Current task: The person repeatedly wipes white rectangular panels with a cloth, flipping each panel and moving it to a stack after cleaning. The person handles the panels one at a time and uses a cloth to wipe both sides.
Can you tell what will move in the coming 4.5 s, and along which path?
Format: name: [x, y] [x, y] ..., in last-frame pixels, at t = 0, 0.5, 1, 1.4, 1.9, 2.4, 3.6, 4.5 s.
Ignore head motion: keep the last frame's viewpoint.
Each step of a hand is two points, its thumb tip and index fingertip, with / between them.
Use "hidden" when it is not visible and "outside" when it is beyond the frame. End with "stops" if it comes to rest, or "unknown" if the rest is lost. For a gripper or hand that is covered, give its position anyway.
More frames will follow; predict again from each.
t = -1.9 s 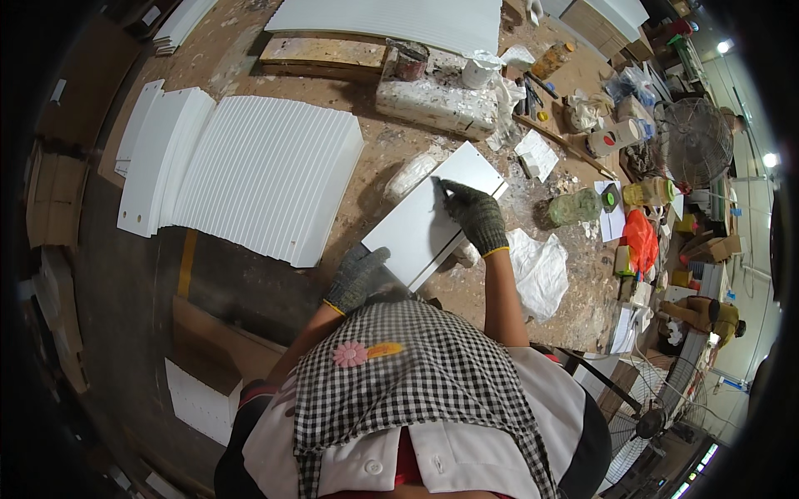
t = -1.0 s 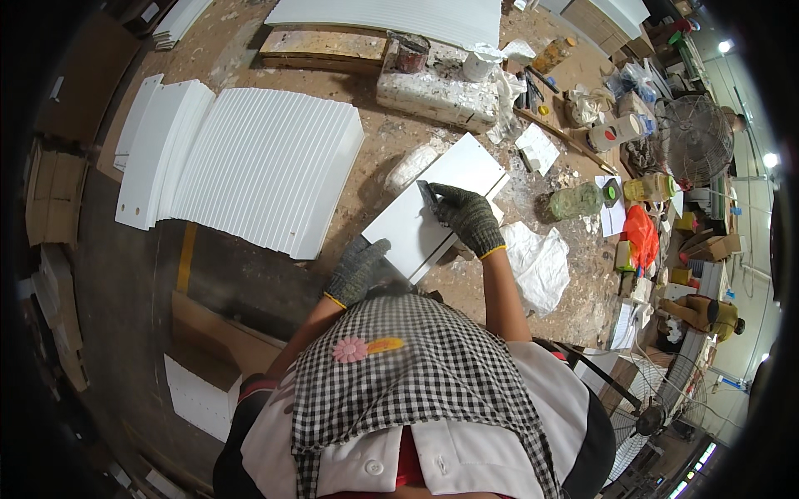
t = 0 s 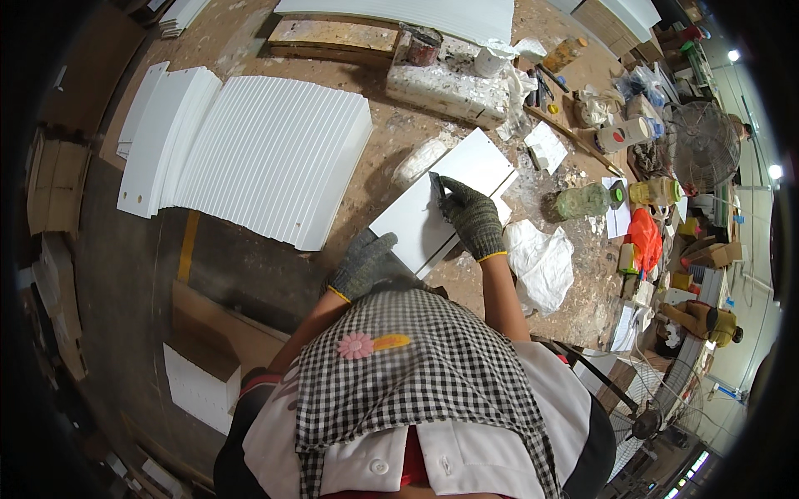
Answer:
thin metal scraper blade: [437, 186] [439, 183] [413, 214] [464, 160] [465, 159] [463, 166] [481, 146] [460, 165]
left hand: [396, 269]/[390, 242] [398, 264]/[389, 242] [403, 253]/[393, 248] [397, 248]/[393, 246] [399, 255]/[396, 246] [393, 263]/[395, 250] [395, 252]/[393, 248] [396, 257]/[392, 242]
right hand: [440, 209]/[438, 185] [446, 200]/[444, 179] [428, 229]/[418, 205] [468, 170]/[465, 157] [473, 174]/[469, 156] [468, 185]/[464, 165] [486, 157]/[485, 143] [471, 179]/[466, 162]

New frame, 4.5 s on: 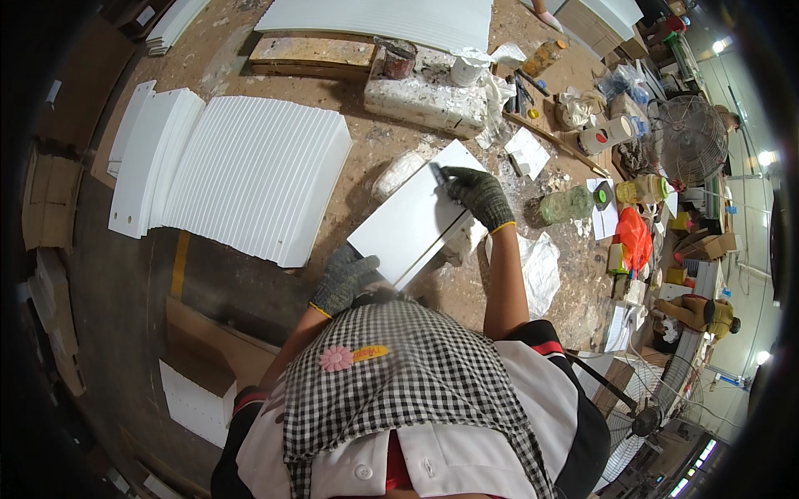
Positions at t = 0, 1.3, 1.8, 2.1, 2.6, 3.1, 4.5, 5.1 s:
white rectangular panel: [418, 215] [421, 212] [424, 203] [443, 200] [475, 196] [460, 207] [431, 197] [458, 226]
white cloth: [537, 272] [537, 272] [534, 244] [464, 222] [428, 244] [521, 177] [404, 291] [529, 164]
thin metal scraper blade: [438, 175] [465, 102] stops
left hand: [376, 269]/[371, 255] [374, 288]/[372, 278] [376, 245]/[372, 233] [404, 258]/[406, 240] [413, 217]/[402, 195] [402, 250]/[397, 233] [330, 208]/[379, 207] [406, 262]/[405, 242]
right hand: [448, 188]/[443, 172] [525, 163]/[527, 152] [542, 236]/[560, 214] [459, 186]/[463, 165] [434, 216]/[447, 205] [533, 155]/[527, 149] [421, 306]/[412, 290] [515, 183]/[530, 161]

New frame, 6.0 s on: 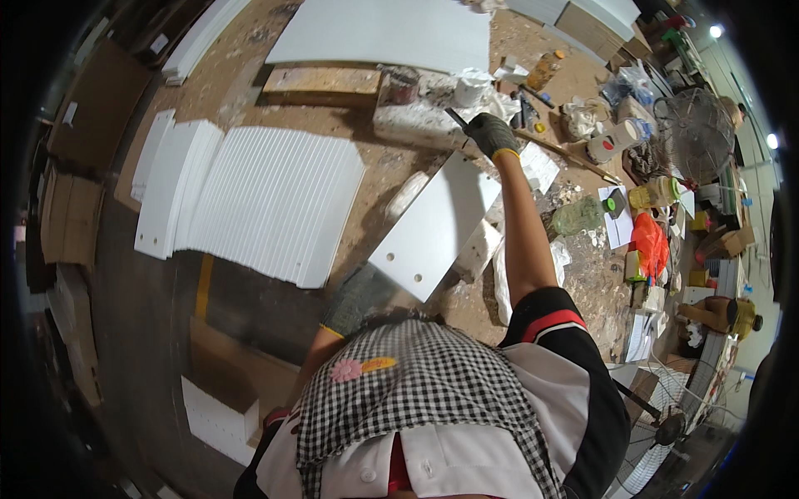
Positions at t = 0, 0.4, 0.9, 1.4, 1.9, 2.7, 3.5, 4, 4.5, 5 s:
white rectangular panel: [437, 225] [429, 219] [431, 210] [429, 211] [436, 209] [419, 194] [418, 193] [439, 201] [447, 191] [442, 195]
thin metal scraper blade: [457, 119] [399, 236] [404, 224] [394, 229] [404, 216] [397, 195] [388, 204] [415, 208] [423, 202] [405, 214]
left hand: [378, 286]/[380, 277] [381, 280]/[378, 272] [380, 266]/[380, 256] [372, 270]/[373, 250] [388, 245]/[393, 240] [380, 231]/[379, 218] [328, 338]/[327, 333] [336, 305]/[336, 303] [413, 237]/[415, 237] [409, 246]/[404, 240]
right hand: [463, 131]/[472, 132] [407, 243]/[407, 229] [418, 234]/[413, 219] [409, 241]/[402, 225] [415, 227]/[414, 212] [404, 209]/[402, 192] [391, 216]/[395, 202] [420, 222]/[421, 205] [429, 213]/[429, 202] [417, 229]/[413, 210]

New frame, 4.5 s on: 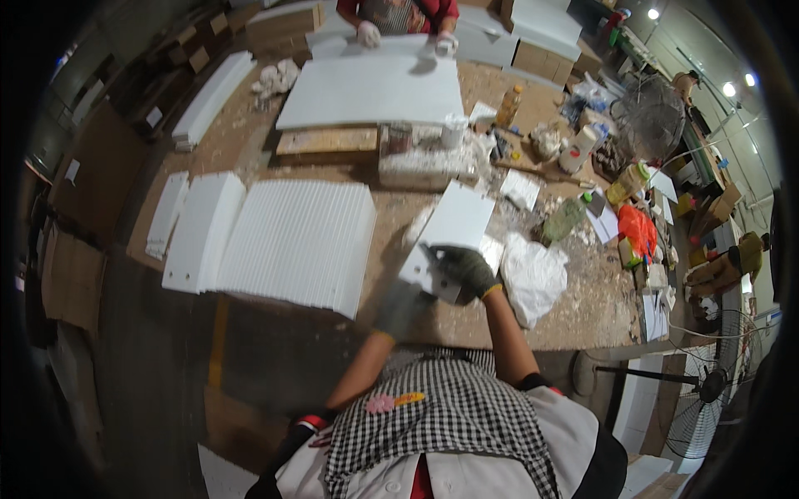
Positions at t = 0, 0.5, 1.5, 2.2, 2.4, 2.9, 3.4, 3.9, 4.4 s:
white rectangular panel: [447, 240] [443, 244] [431, 267] [433, 261] [436, 252] [479, 291] [186, 287] [178, 263] [176, 244]
white cloth: [533, 277] [533, 277] [533, 277] [533, 277] [523, 291] [518, 244] [491, 289] [482, 295] [415, 271]
thin metal scraper blade: [427, 253] [412, 267] [462, 220] [446, 154] stops
left hand: [422, 287]/[425, 287] [420, 296]/[415, 292] [396, 317]/[395, 312] [389, 288]/[393, 283] [393, 290]/[390, 280] [437, 322]/[432, 304] [159, 357]/[163, 349] [150, 319]/[153, 315] [274, 361]/[262, 350]
right hand: [433, 263]/[433, 253] [425, 280]/[419, 263] [459, 227]/[455, 212] [525, 242]/[529, 229] [528, 305]/[538, 294] [542, 225]/[542, 213] [497, 284]/[506, 264] [477, 284]/[488, 248] [361, 236]/[378, 204]

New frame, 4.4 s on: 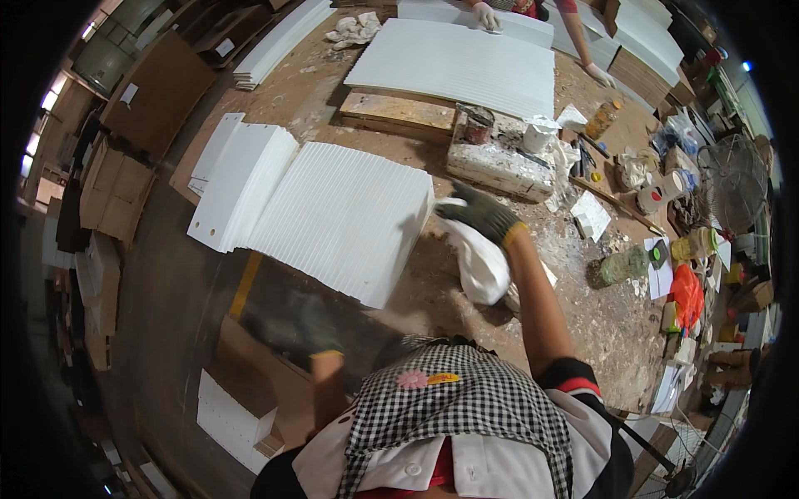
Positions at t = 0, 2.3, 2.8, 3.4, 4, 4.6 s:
white rectangular panel: [404, 243] [494, 243] [499, 250] [481, 257] [500, 253] [440, 216]
white cloth: [478, 259] [571, 259] [491, 274] [509, 252] [475, 280] [552, 310]
left hand: [310, 305]/[301, 292] [450, 256]/[454, 250] [479, 309]/[477, 282] [421, 271]/[437, 268] [451, 294]/[452, 280] [377, 240]/[381, 229]
right hand: [435, 211]/[456, 183] [586, 235]/[586, 231] [467, 262]/[470, 237] [485, 243]/[500, 211] [466, 295]/[465, 265] [577, 275]/[565, 272]

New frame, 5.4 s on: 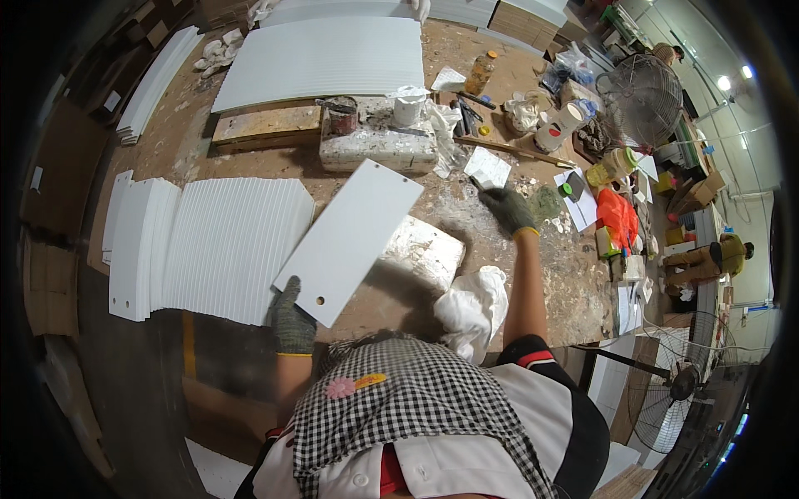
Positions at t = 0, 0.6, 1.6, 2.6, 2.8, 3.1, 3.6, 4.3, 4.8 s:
white rectangular panel: [350, 241] [360, 246] [359, 239] [310, 260] [174, 257] [120, 263] [123, 243] [123, 224] [117, 230]
white rectangular panel: [291, 241] [291, 241] [291, 241] [291, 241] [291, 241] [291, 241] [291, 241] [291, 241] [295, 267]
white cloth: [472, 312] [472, 312] [472, 312] [472, 312] [472, 312] [472, 312] [472, 313] [399, 303] [336, 232]
small white rectangular stick: [478, 185] [419, 253] [413, 233] hidden hidden hidden [471, 187] stops
left hand: [297, 278]/[294, 267] [315, 280]/[311, 270] [323, 270]/[322, 261] [266, 295]/[268, 284] [146, 315]/[149, 297] [102, 320]/[105, 313] [109, 289]/[114, 292] [147, 252]/[119, 211] [304, 335]/[281, 324]
right hand: [480, 200]/[482, 193] [420, 258]/[416, 238] [420, 239]/[409, 222] [478, 234]/[479, 220] [442, 276]/[456, 251] [448, 269]/[461, 242] [435, 345]/[443, 310] [369, 285]/[356, 258] [306, 197]/[307, 190]

